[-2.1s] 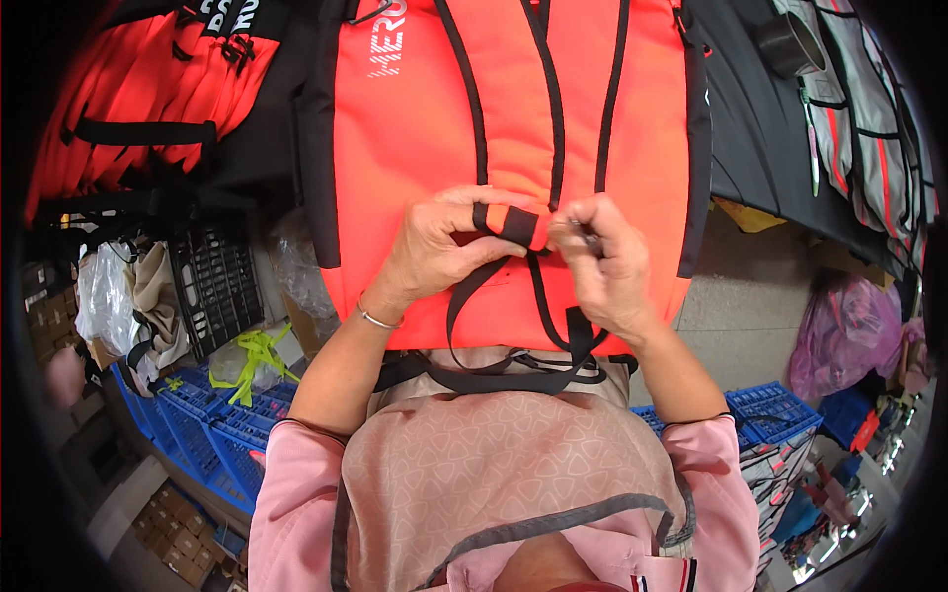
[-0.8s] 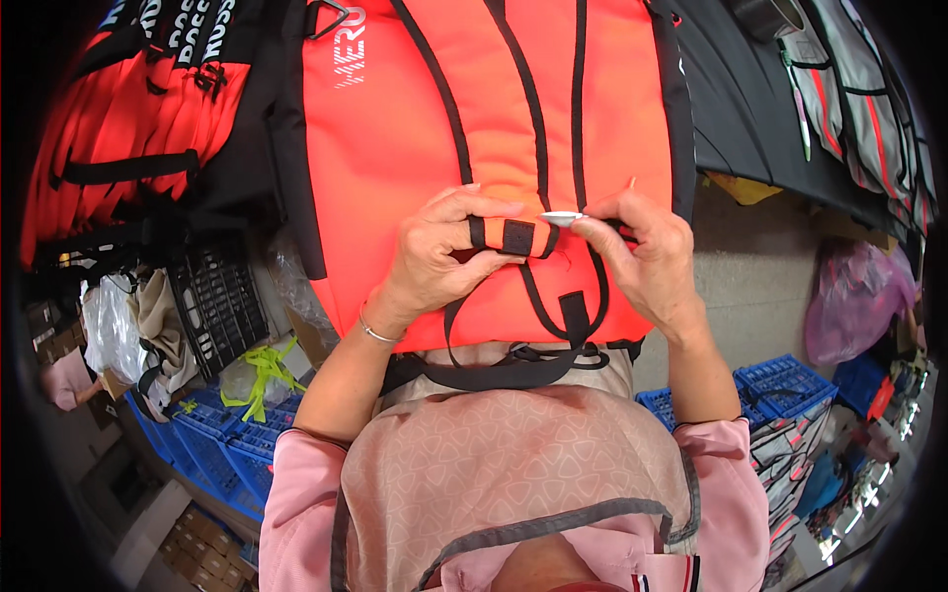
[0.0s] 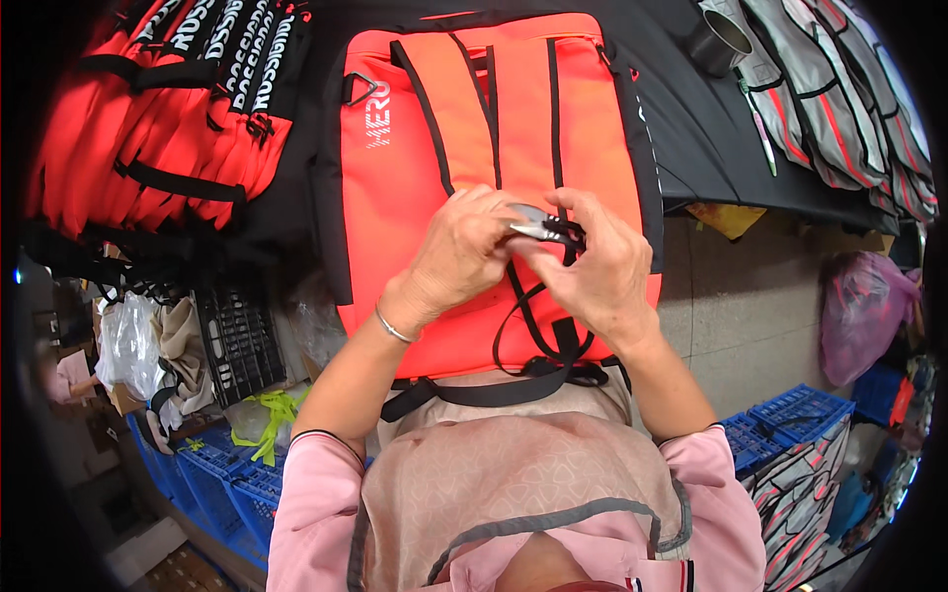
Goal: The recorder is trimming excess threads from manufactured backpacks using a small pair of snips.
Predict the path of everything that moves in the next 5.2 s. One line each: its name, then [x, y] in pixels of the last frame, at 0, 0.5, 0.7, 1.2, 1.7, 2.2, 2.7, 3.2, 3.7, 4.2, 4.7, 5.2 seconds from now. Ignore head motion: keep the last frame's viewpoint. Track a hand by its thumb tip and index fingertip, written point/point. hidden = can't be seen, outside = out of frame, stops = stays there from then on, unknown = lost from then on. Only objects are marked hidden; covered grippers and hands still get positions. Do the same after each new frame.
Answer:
neon orange backpack: [493, 185] [483, 194] [472, 197] [476, 206] [466, 202] [469, 203] [465, 198] [466, 175] [465, 191] [488, 189] [487, 184] [482, 174]
thread snips with orange cord: [548, 231] [545, 200] [546, 227] [453, 275] [473, 239] [487, 242] [416, 292] [376, 332] [381, 247] [400, 320] [408, 307] [420, 284]
left hand: [505, 238]/[522, 228] [504, 258]/[481, 225] [475, 240]/[472, 215] [361, 323]/[367, 302] [396, 336]/[405, 307] [418, 336]/[391, 320] [419, 336]/[395, 318] [441, 336]/[428, 331] [422, 318]/[424, 299] [432, 326]/[427, 307] [441, 322]/[433, 304] [447, 307]/[422, 278]
right hand: [524, 244]/[562, 198] [518, 213]/[520, 230] [516, 251]/[534, 262] [441, 289]/[436, 276] [450, 254]/[450, 253] [461, 250]/[464, 246] [424, 294]/[396, 277] [383, 310]/[373, 308] [375, 265]/[385, 264] [412, 319]/[394, 302] [433, 303]/[413, 293] [417, 289]/[419, 285]

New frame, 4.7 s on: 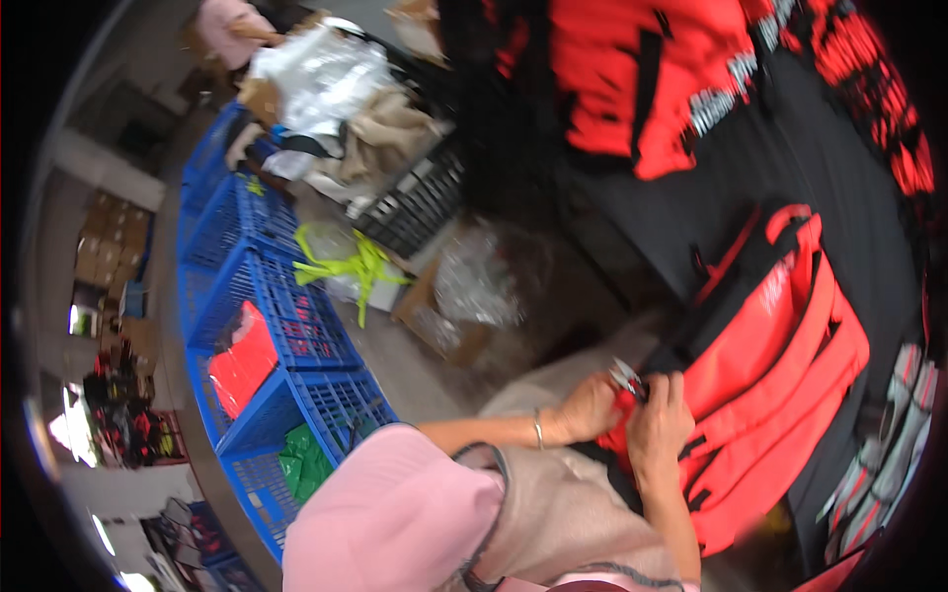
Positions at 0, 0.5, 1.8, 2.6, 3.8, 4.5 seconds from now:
thread snips with orange cord: [633, 383] [666, 387] [670, 374] [678, 377] [673, 370] [678, 364]
left hand: [623, 407]/[632, 391] [637, 404]/[645, 368] [643, 389]/[650, 372] [649, 392]/[645, 375] [642, 398]/[644, 374] [648, 400]/[642, 379]
right hand: [649, 400]/[651, 382] [659, 386]/[666, 387] [662, 378]/[683, 374] [674, 381]/[693, 372] [679, 383]/[683, 375] [683, 373]/[691, 364]

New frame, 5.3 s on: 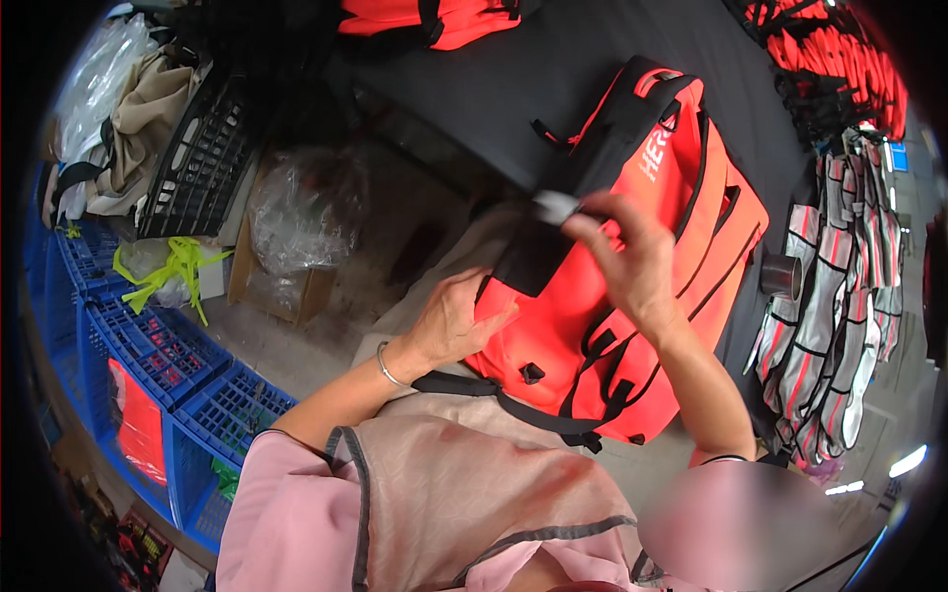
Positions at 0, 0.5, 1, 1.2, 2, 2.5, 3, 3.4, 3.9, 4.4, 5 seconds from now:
neon orange backpack: [637, 252] [640, 254] [636, 259] [627, 263] [638, 261] [612, 250] [607, 255] [588, 224] stops
thread snips with orange cord: [575, 212] [630, 210] [629, 233] [639, 235] [674, 241] [636, 229] [649, 219] [740, 336] [737, 284] stops
pink and green toothbrush: [757, 340] [757, 340] [757, 340] [757, 340] [757, 340] [757, 340] [757, 340] [757, 340] [757, 340] [756, 330] [794, 288]
left hand: [516, 313]/[509, 284] [508, 316]/[510, 260] [515, 338]/[508, 278] [531, 332]/[522, 279] [586, 243]/[594, 165] [559, 155]/[558, 137] [548, 145]/[549, 123] [556, 87]/[574, 58] [666, 205]/[697, 166] [625, 240]/[661, 193] [627, 235]/[651, 191]
right hand: [567, 224]/[592, 206] [611, 206]/[621, 205] [619, 236]/[616, 211] [626, 240]/[621, 214] [668, 221]/[661, 225] [631, 229]/[637, 226] [651, 213]/[642, 216] [737, 319]/[724, 316] [736, 290]/[746, 287] [746, 347]/[751, 351] [798, 296]/[797, 296]

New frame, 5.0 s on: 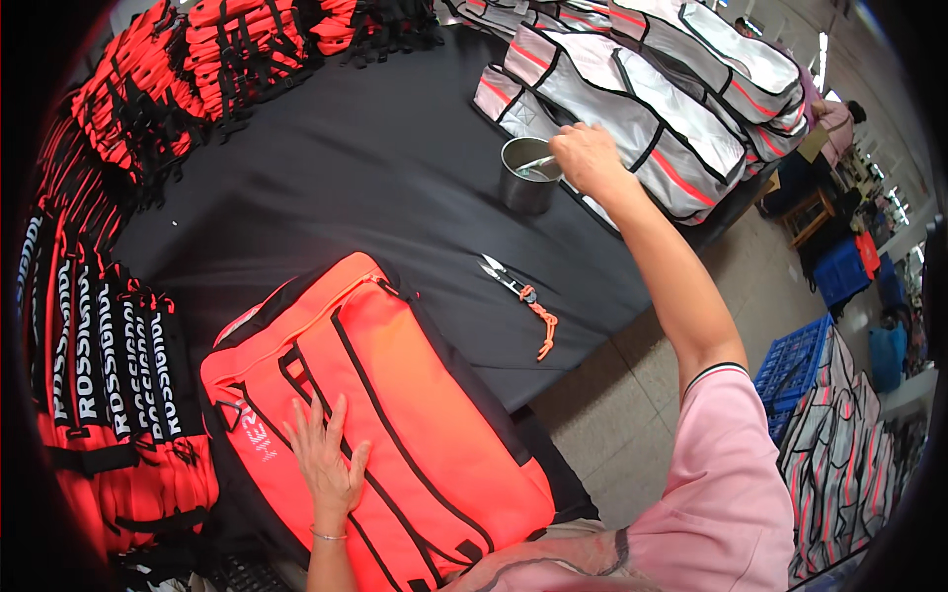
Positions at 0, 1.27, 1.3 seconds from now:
pink and green toothbrush: [551, 158] [564, 170] [567, 170]
right hand: [563, 155]/[564, 155] [588, 162]/[583, 156] [592, 164]/[589, 160]

